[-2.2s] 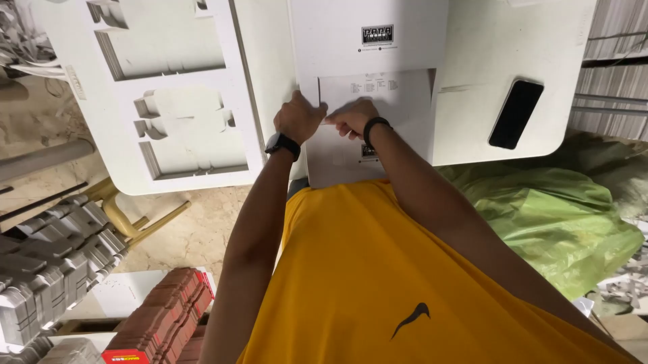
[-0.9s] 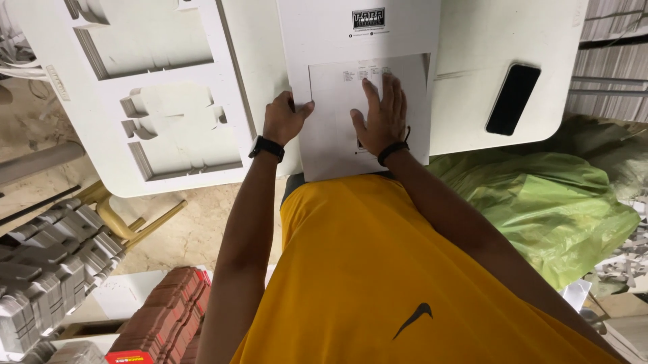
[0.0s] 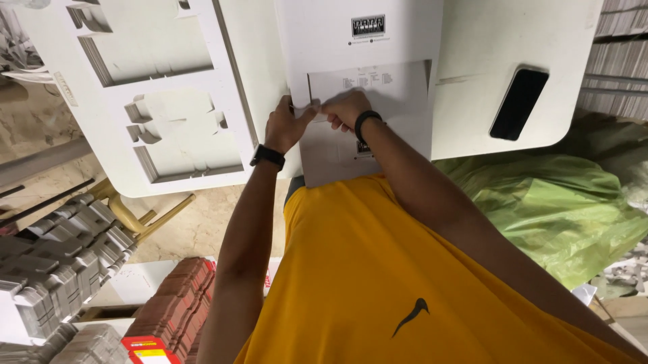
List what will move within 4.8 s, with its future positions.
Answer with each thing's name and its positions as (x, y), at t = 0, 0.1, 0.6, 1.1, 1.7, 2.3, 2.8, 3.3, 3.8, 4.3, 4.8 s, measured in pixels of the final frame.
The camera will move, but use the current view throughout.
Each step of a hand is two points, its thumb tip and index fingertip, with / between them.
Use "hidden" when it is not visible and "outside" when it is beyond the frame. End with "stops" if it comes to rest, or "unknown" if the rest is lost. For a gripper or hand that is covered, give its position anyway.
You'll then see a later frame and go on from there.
large white die-cut cardboard sheets: (367, 53) (368, 51) (364, 53) (364, 57) (363, 55) (363, 56) (364, 54) (366, 56) (364, 52) (361, 50) (349, 62)
left hand: (317, 111)/(299, 109) (314, 122)/(300, 114) (311, 139)/(296, 131) (315, 140)/(301, 133) (310, 140)/(305, 142) (310, 138)/(300, 137) (306, 123)/(293, 125) (321, 100)/(297, 101) (310, 96)/(292, 95) (307, 120)/(303, 122) (334, 137)/(326, 132)
right hand: (319, 110)/(326, 120) (326, 97)/(332, 112) (413, 136)/(444, 121) (426, 133)/(423, 133) (418, 135)/(418, 133) (411, 137)/(413, 142) (411, 138)/(416, 140) (331, 112)/(338, 126) (313, 107)/(325, 116) (334, 108)/(340, 113) (354, 121)/(357, 124)

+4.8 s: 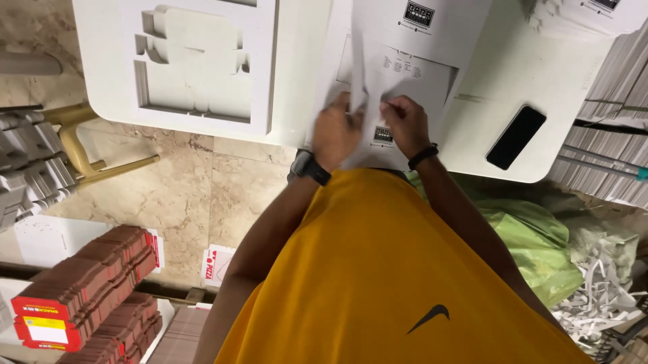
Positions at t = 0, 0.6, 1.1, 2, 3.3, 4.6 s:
large white die-cut cardboard sheets: (400, 42) (399, 53) (402, 56) (403, 52) (398, 53) (397, 50)
white box blank with black logo: (391, 101) (389, 109) (394, 109) (392, 109) (379, 106) (378, 108)
left hand: (364, 109)/(356, 104) (332, 115)/(325, 117) (337, 113)/(328, 109) (330, 120)/(319, 122) (408, 157)/(422, 109) (417, 129)/(429, 104)
right hand: (382, 104)/(383, 109) (340, 119)/(350, 134) (350, 114)/(351, 126) (351, 138)/(359, 145) (413, 143)/(409, 145) (425, 127)/(428, 135)

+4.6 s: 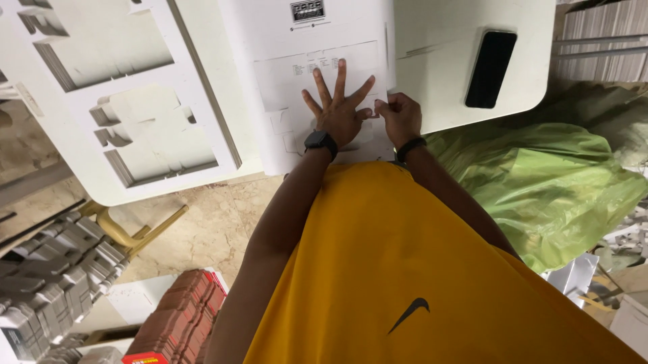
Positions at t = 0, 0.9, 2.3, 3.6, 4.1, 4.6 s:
large white die-cut cardboard sheets: (315, 40) (316, 43) (314, 33) outside outside (311, 17)
white box blank with black logo: (324, 103) (319, 107) (322, 103) (406, 54) outside outside
left hand: (371, 108)/(372, 78) (374, 111)/(375, 79) (330, 130)/(326, 113) (283, 109)/(287, 85) (337, 137)/(337, 120) (345, 147)/(348, 130)
right hand: (377, 103)/(382, 110) (378, 103)/(381, 113) (375, 112)/(381, 111) (363, 64)/(368, 55) outside outside

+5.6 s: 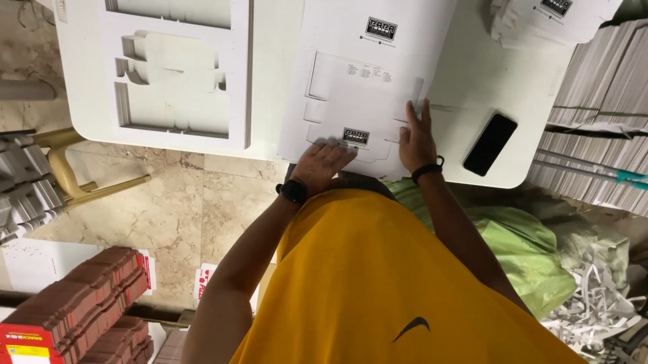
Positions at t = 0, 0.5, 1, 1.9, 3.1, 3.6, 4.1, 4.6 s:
left hand: (351, 178)/(358, 152) (311, 100)/(312, 90) (310, 100)/(308, 95) (312, 103)/(308, 102) (301, 109)/(293, 99) (304, 98)/(298, 108) (303, 104)/(303, 107) (302, 101)/(293, 112)
right hand: (404, 130)/(409, 101) (409, 124)/(407, 119) (410, 121)/(410, 118) (412, 117)/(409, 112) (309, 114)/(320, 130) (308, 114)/(322, 119) (318, 108)/(321, 120) (311, 117)/(319, 127)

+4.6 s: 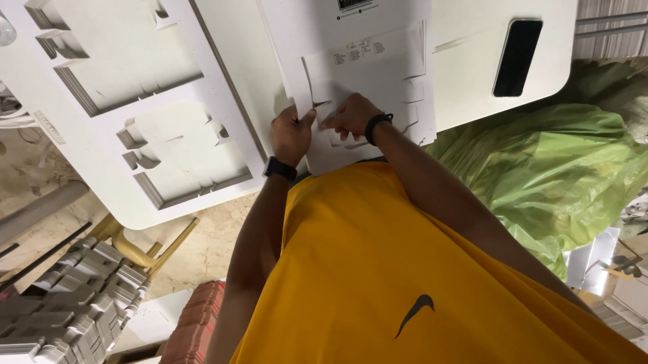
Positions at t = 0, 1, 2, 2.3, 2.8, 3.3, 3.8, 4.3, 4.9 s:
large white die-cut cardboard sheets: (358, 32) (364, 36) (356, 32) (356, 29) (362, 33) (373, 32) (358, 25) stops
white box blank with black logo: (367, 87) (377, 87) (372, 86) (372, 85) (372, 90) (382, 86) (368, 83) stops
left hand: (307, 112)/(303, 126) (320, 117)/(308, 137) (330, 136)/(318, 129) (321, 133)/(303, 134) (327, 131)/(313, 137) (342, 114)/(333, 122) (334, 115)/(307, 90) (414, 66)/(354, 25) (421, 93)/(381, 32)
right hand: (325, 127)/(337, 132) (336, 118)/(341, 127) (330, 120)/(342, 125) (342, 131)/(356, 136) (341, 139)/(352, 143) (399, 89)/(402, 91) (418, 106)/(425, 109) (426, 84)/(438, 101) (427, 83)/(430, 85)

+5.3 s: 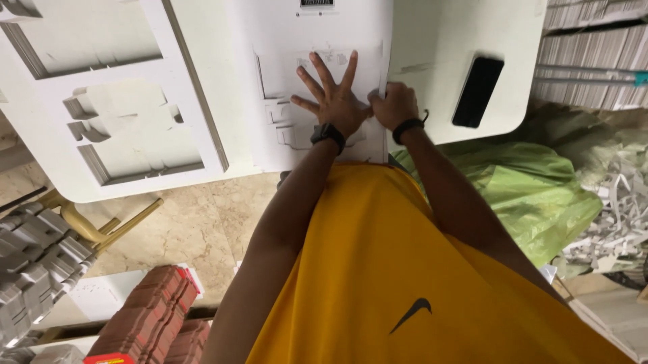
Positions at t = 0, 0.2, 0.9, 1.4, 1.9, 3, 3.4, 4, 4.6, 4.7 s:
large white die-cut cardboard sheets: (318, 36) (316, 38) (320, 40) (319, 39) (324, 35) (322, 78) (338, 47) (332, 25) (318, 37) (318, 39)
white box blank with black logo: (322, 95) (318, 96) (323, 97) (323, 96) (326, 95) (330, 98) (344, 110) outside outside outside
left hand: (368, 104)/(352, 51) (354, 97)/(350, 51) (366, 131)/(353, 68) (371, 129)/(353, 65) (362, 117)/(351, 78) (347, 100)/(341, 86) (343, 76)/(332, 63) (323, 162)/(335, 144) (331, 162)/(332, 142) (330, 160)/(336, 144)
right hand: (372, 93)/(382, 106) (366, 94)/(376, 107) (380, 97)/(384, 102) (378, 96)/(377, 102) (385, 84)/(386, 93) (358, 121)/(357, 123) (384, 139)/(383, 139) outside outside outside

